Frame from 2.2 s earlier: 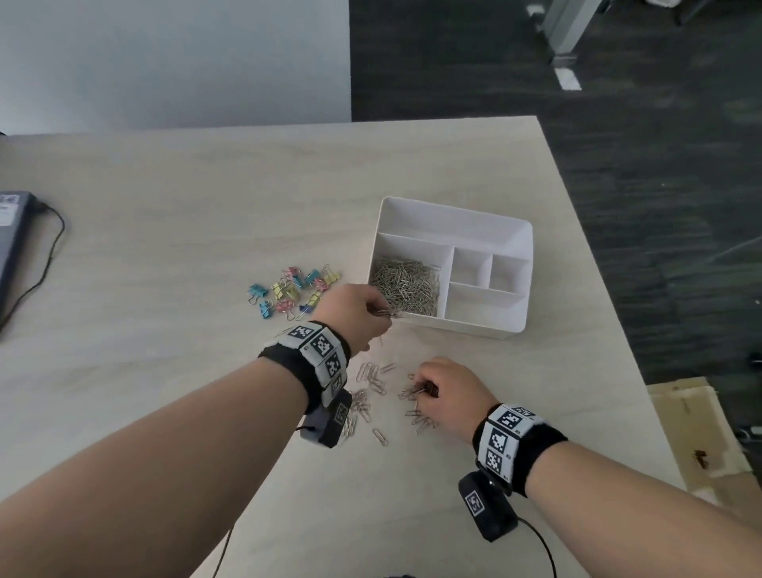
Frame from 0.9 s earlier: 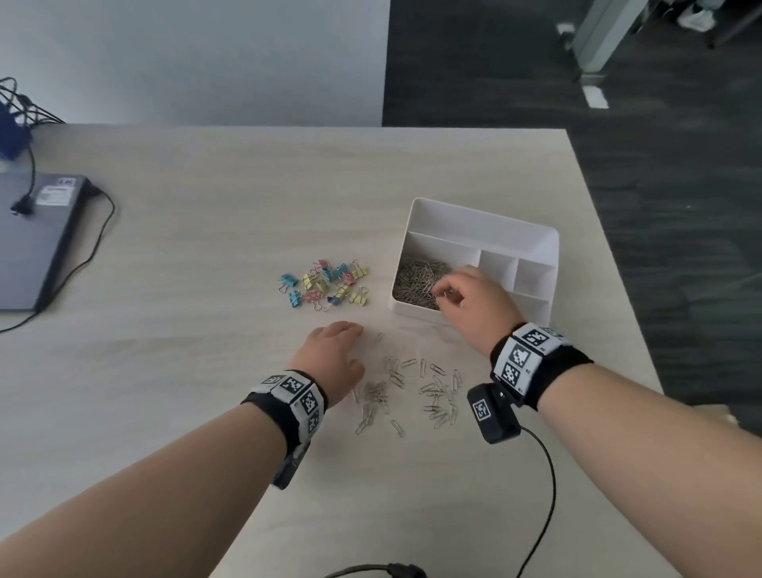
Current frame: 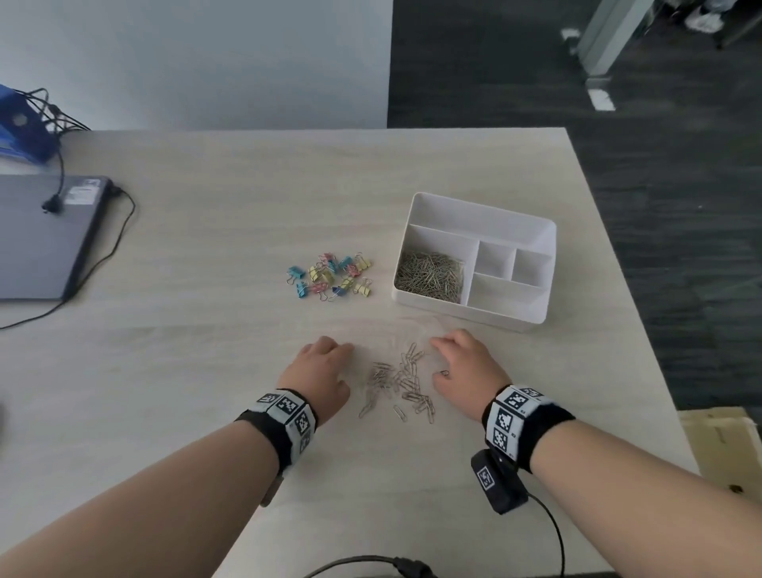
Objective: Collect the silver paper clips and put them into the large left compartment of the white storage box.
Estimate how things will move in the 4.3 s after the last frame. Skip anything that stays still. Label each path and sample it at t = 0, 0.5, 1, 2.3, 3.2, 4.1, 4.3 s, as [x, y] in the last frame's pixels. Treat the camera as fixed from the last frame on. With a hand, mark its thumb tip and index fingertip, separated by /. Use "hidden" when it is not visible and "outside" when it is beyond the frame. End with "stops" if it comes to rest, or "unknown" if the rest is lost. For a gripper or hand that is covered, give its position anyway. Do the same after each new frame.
left hand: [342, 378]/[353, 342] [375, 403]/[374, 371] [372, 388]/[372, 389] [390, 375]/[389, 372] [428, 283]/[425, 283] [370, 369]/[378, 339] [377, 392]/[378, 352]
right hand: [439, 372]/[431, 343] [419, 398]/[418, 363] [412, 395]/[405, 381] [402, 380]/[404, 372] [451, 378]/[448, 378] [437, 280]/[437, 271] [435, 318]/[435, 314]

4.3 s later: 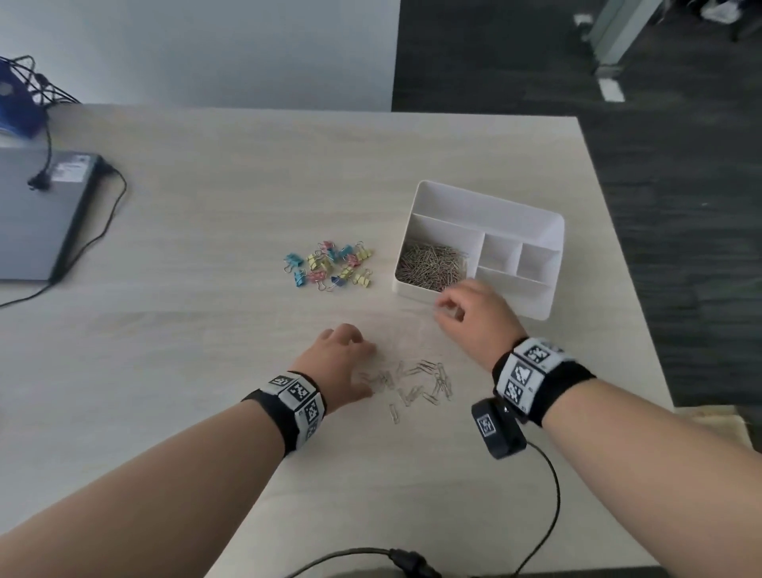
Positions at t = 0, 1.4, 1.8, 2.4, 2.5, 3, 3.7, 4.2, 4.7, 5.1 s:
left hand: [374, 386]/[376, 345] [397, 389]/[396, 375] [393, 368]/[389, 371] [381, 362]/[379, 360] [378, 361]/[378, 360] [369, 362]/[374, 362] [433, 249]/[439, 245] [369, 344]/[374, 342] [355, 367]/[355, 369] [369, 349]/[368, 354]
right hand: [436, 313]/[437, 309] [405, 394]/[404, 379] [410, 380]/[411, 374] [433, 308]/[435, 311] [441, 280]/[441, 283] [420, 374]/[421, 350] [451, 394]/[448, 393] [458, 277]/[460, 279] [453, 404]/[452, 397] [435, 366]/[441, 369]

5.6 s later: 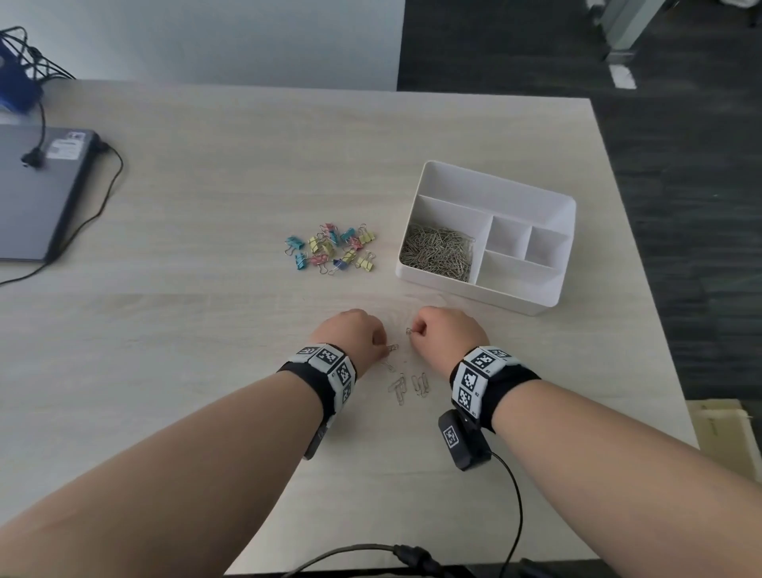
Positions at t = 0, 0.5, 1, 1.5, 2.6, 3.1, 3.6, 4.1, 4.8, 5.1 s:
left hand: [388, 344]/[383, 345] [390, 369]/[383, 352] [403, 390]/[387, 364] [390, 366]/[388, 361] [376, 366]/[374, 363] [385, 326]/[383, 322] [428, 248]/[423, 245] [376, 374]/[368, 362] [373, 381]/[367, 376] [378, 355]/[374, 350]
right hand: [415, 331]/[416, 333] [434, 374]/[440, 379] [409, 384]/[430, 377] [422, 375]/[426, 373] [449, 250]/[455, 252] [427, 391]/[428, 386] [450, 402]/[453, 401] [411, 365]/[403, 362] [413, 385]/[408, 382] [430, 317]/[431, 316]

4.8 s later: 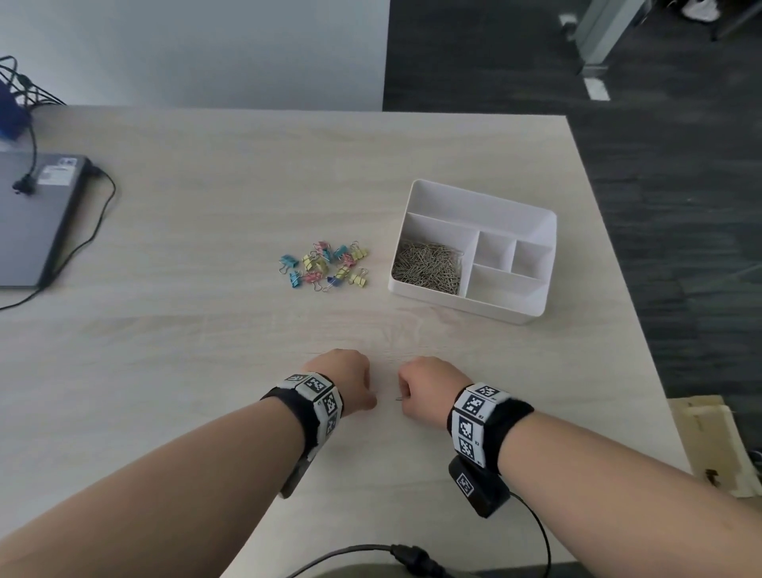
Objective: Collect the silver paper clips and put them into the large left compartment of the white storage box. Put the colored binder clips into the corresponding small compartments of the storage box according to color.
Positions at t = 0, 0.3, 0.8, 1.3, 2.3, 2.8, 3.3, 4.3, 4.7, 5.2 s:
yellow binder clips: [329, 266] [329, 266] [329, 266] [329, 266] [329, 266] [318, 273] [379, 353] [446, 378] stops
left hand: [370, 395]/[364, 390] [374, 370]/[370, 365] [400, 309]/[402, 306] [409, 251]/[413, 252] [302, 302]/[281, 255] [316, 295]/[321, 254] [379, 364]/[378, 333] [403, 361]/[407, 360] [398, 353]/[393, 353] [408, 383]/[421, 373]
right hand: [409, 397]/[404, 395] [423, 331]/[424, 330] [430, 322]/[425, 317] [425, 412]/[423, 414] [340, 287]/[335, 270] [338, 291]/[329, 252] [408, 368]/[385, 337] [481, 377]/[461, 357] [487, 382]/[496, 382] [457, 385]/[458, 384]

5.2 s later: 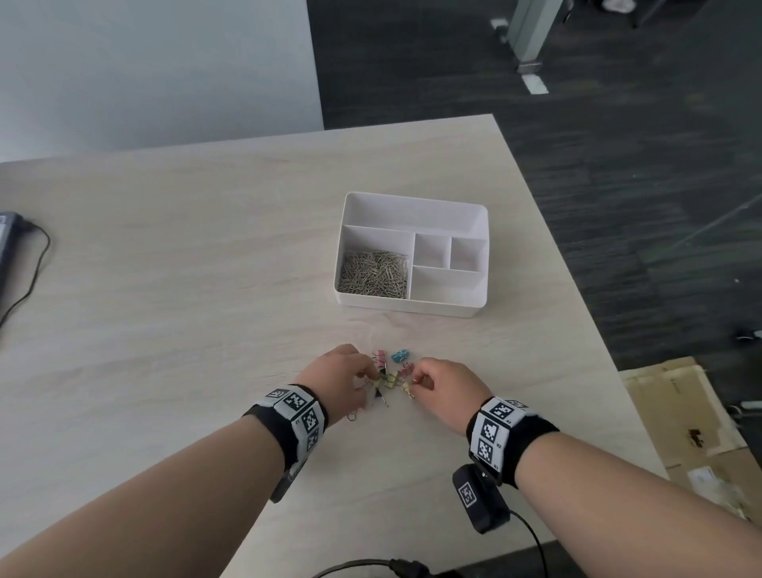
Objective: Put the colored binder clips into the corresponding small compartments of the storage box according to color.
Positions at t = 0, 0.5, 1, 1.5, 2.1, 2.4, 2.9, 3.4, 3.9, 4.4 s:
yellow binder clips: [399, 381] [421, 335] [442, 295] stops
pink binder clips: [380, 359] [380, 359] [380, 359] [380, 359] [380, 359] [378, 358] [366, 360] [340, 353] [352, 393] hidden
blue binder clip: [400, 355] [400, 355] [400, 355] [400, 355] [400, 355] [400, 355] [400, 355] [393, 363] [404, 365] [413, 363]
left hand: [363, 391]/[376, 380] [366, 357]/[369, 358] [414, 296]/[407, 295] [432, 288]/[435, 265] [354, 356]/[364, 346] [362, 364]/[378, 349] [357, 360]/[374, 356] [331, 368]/[347, 357] [354, 394]/[358, 390] [365, 391]/[362, 393]
right hand: [412, 386]/[414, 385] [429, 336]/[437, 350] [460, 293]/[454, 272] [449, 340]/[444, 335] [403, 395]/[397, 395] [445, 306]/[436, 306] [421, 348]/[417, 350] [399, 370]/[399, 362] [411, 366]/[403, 361] [423, 365]/[410, 353]

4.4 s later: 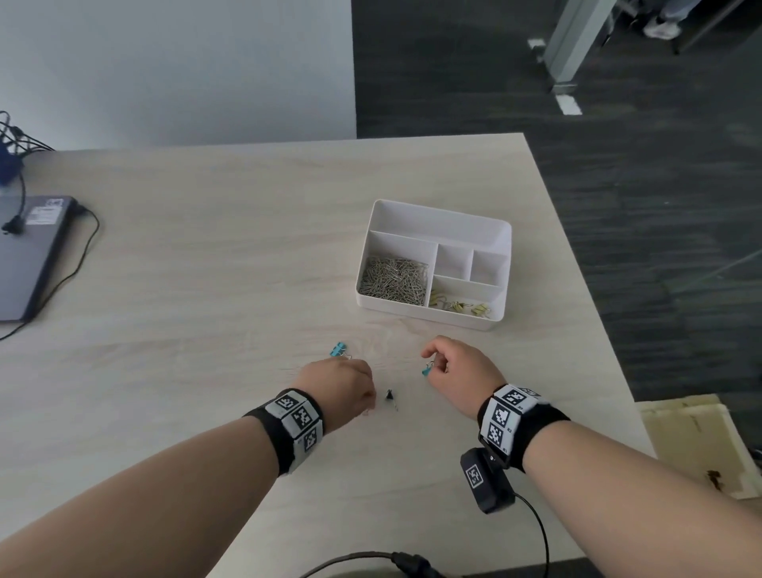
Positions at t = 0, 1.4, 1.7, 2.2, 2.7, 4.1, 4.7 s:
pink binder clips: hidden [426, 360] [417, 361] [423, 363] [410, 346] hidden [449, 269]
blue binder clip: [426, 369] [413, 358] [408, 360] [406, 372] stops
left hand: [377, 392]/[374, 393] [408, 341]/[405, 347] [402, 348]/[398, 351] [398, 353]/[390, 357] [401, 336]/[396, 339] [301, 341]/[307, 336] [356, 424]/[365, 349]
right hand: [436, 372]/[424, 359] [428, 350]/[424, 343] [415, 354]/[412, 341] [414, 341]/[423, 354] [419, 338]/[415, 338] [450, 268]/[446, 248] [399, 344]/[389, 333]

